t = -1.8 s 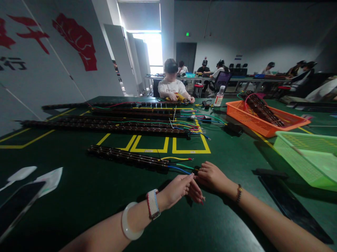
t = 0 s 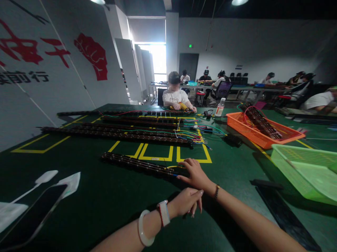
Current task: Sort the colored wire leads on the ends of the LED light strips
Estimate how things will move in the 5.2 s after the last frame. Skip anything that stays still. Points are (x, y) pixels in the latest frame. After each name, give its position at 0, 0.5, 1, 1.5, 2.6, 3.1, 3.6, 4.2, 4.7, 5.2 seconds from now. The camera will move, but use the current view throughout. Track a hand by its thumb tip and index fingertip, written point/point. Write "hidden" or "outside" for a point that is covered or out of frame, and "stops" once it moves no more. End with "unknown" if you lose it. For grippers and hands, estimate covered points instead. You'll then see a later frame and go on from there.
short black LED strip bundle with colored leads: (140, 165) (137, 158) (145, 144) (148, 146) stops
long black LED strip bundle with yellow, red and blue leads: (137, 125) (137, 125) (137, 125) (137, 125) (135, 121) (129, 115) (118, 119) (122, 128) (117, 152) (118, 159)
left hand: (204, 190)/(202, 210) (203, 198)/(201, 216) (203, 196)/(200, 214) (204, 194)/(199, 208) unknown
right hand: (179, 178)/(179, 165) (173, 166)/(173, 160) (174, 152)/(175, 146) (185, 129)/(186, 130) (181, 118)/(186, 118) (171, 104)/(178, 106) (158, 110)/(170, 118) (181, 136)/(189, 144) (187, 159)/(194, 165) (183, 173)/(187, 177)

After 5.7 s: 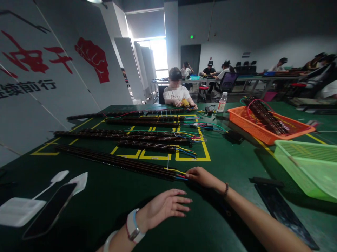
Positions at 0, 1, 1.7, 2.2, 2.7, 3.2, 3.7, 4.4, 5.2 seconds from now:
long black LED strip bundle with yellow, red and blue leads: (117, 162) (117, 159) (117, 158) (116, 158) (115, 158) (115, 157) stops
left hand: (178, 191)/(186, 194) (185, 178)/(188, 177) (183, 173)/(191, 176) stops
right hand: (186, 175)/(187, 181) (184, 181)/(182, 179) (192, 182)/(191, 179) (194, 184)/(194, 185) (195, 168)/(195, 169) (198, 168)/(194, 161) (198, 188)/(204, 187) (196, 171)/(202, 174) (197, 173)/(202, 178)

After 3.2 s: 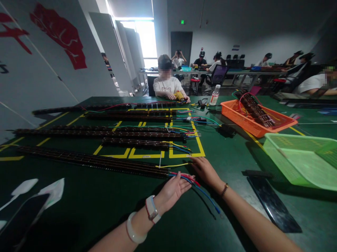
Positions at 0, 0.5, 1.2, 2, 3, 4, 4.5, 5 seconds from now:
left hand: (181, 171)/(189, 176) (181, 172)/(189, 175) (181, 173)/(188, 180) (181, 173)/(188, 177) (182, 173)/(188, 177) (185, 177)/(190, 186) (186, 179)/(191, 186) (181, 172)/(193, 179)
right hand: (193, 166)/(189, 159) (194, 187)/(200, 185) (192, 169)/(197, 171) (193, 171)/(197, 175) (193, 190)/(197, 197) (197, 167)/(198, 167) (182, 177)/(185, 175) (183, 174)/(188, 176)

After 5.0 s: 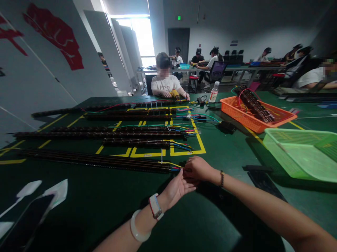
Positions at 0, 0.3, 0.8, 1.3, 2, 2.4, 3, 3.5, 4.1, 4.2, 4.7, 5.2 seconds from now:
left hand: (182, 169)/(194, 175) (182, 170)/(188, 171) (180, 170)/(182, 170) (182, 170)/(187, 171) (182, 170)/(185, 172) (181, 169)/(187, 173) (183, 171)/(186, 174) (183, 171)/(187, 172) stops
right hand: (185, 171)/(189, 173) (186, 174)/(185, 173) (182, 181)/(177, 173) (193, 183)/(193, 181) (193, 186)/(191, 183) (198, 174)/(201, 177) (193, 163)/(193, 162) (194, 169)/(194, 166) (196, 173)/(200, 178) (196, 170)/(199, 175) (194, 175)/(200, 177) (198, 192)/(204, 200)

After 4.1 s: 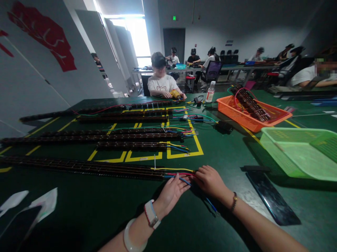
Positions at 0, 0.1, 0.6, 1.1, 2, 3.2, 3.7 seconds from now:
long black LED strip bundle with yellow, red and blue leads: (86, 167) (86, 168) (87, 166) (87, 166) (85, 167) (79, 170) (80, 169)
left hand: (179, 173)/(186, 175) (180, 173)/(186, 176) (180, 173)/(185, 177) (180, 173)/(186, 177) (190, 182)/(194, 191) (190, 184)/(194, 191) (178, 174)/(191, 179)
right hand: (193, 177)/(198, 181) (193, 173)/(197, 177) (191, 178)/(198, 179) (195, 197)/(202, 204) (196, 183)/(203, 190) (175, 175)/(179, 176) (179, 174)/(183, 175)

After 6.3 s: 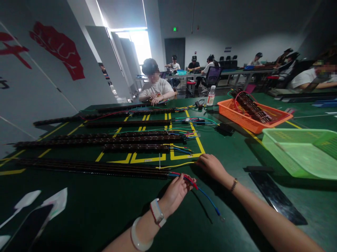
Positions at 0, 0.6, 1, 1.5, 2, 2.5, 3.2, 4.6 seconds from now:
left hand: (185, 174)/(187, 177) (184, 173)/(188, 173) (184, 173)/(188, 173) (184, 172)/(188, 172) (183, 172)/(188, 177) (183, 172)/(187, 179) (183, 171)/(188, 178) (186, 174)/(190, 188)
right hand: (197, 163)/(199, 163) (196, 162)/(198, 162) (200, 171)/(200, 167) (196, 179)/(199, 181) (194, 173)/(199, 176) (194, 177)/(199, 178) (196, 197)/(199, 201) (199, 166)/(199, 168)

